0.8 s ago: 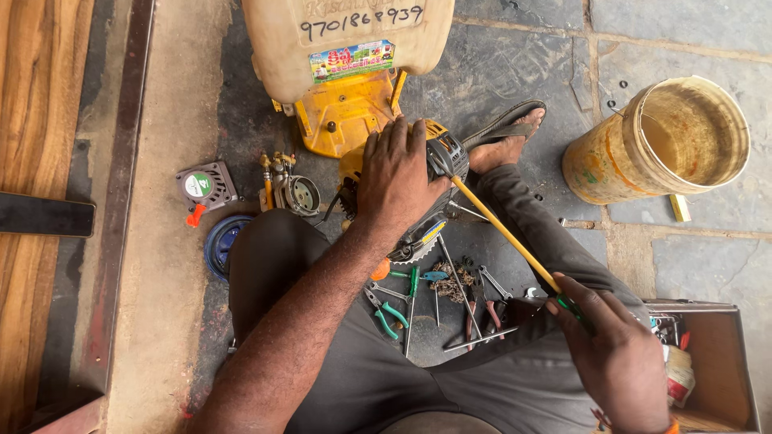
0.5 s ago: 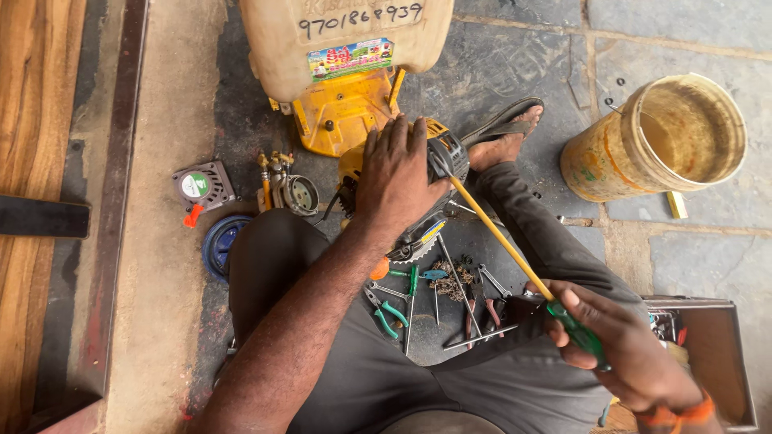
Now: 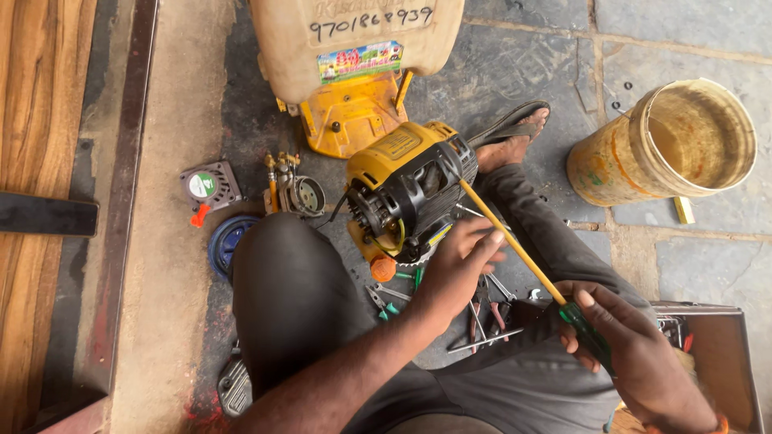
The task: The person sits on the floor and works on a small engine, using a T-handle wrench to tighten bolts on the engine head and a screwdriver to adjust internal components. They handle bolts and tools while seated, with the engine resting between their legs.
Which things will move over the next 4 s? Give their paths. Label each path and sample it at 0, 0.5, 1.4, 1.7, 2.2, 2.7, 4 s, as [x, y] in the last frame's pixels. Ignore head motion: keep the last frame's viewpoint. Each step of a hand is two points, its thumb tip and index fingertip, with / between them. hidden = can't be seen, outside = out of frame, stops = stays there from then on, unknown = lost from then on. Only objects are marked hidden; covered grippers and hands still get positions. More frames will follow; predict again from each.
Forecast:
left hand: [498, 235]/[497, 225] [514, 226]/[518, 239] [458, 185]/[440, 198] [432, 133]/[414, 103] [428, 139]/[420, 117] stops
right hand: [584, 298]/[557, 300] [558, 335]/[579, 292] [577, 321]/[558, 301] [560, 330]/[571, 294] [571, 311]/[561, 296] [580, 305]/[576, 292] [582, 304]/[555, 303]

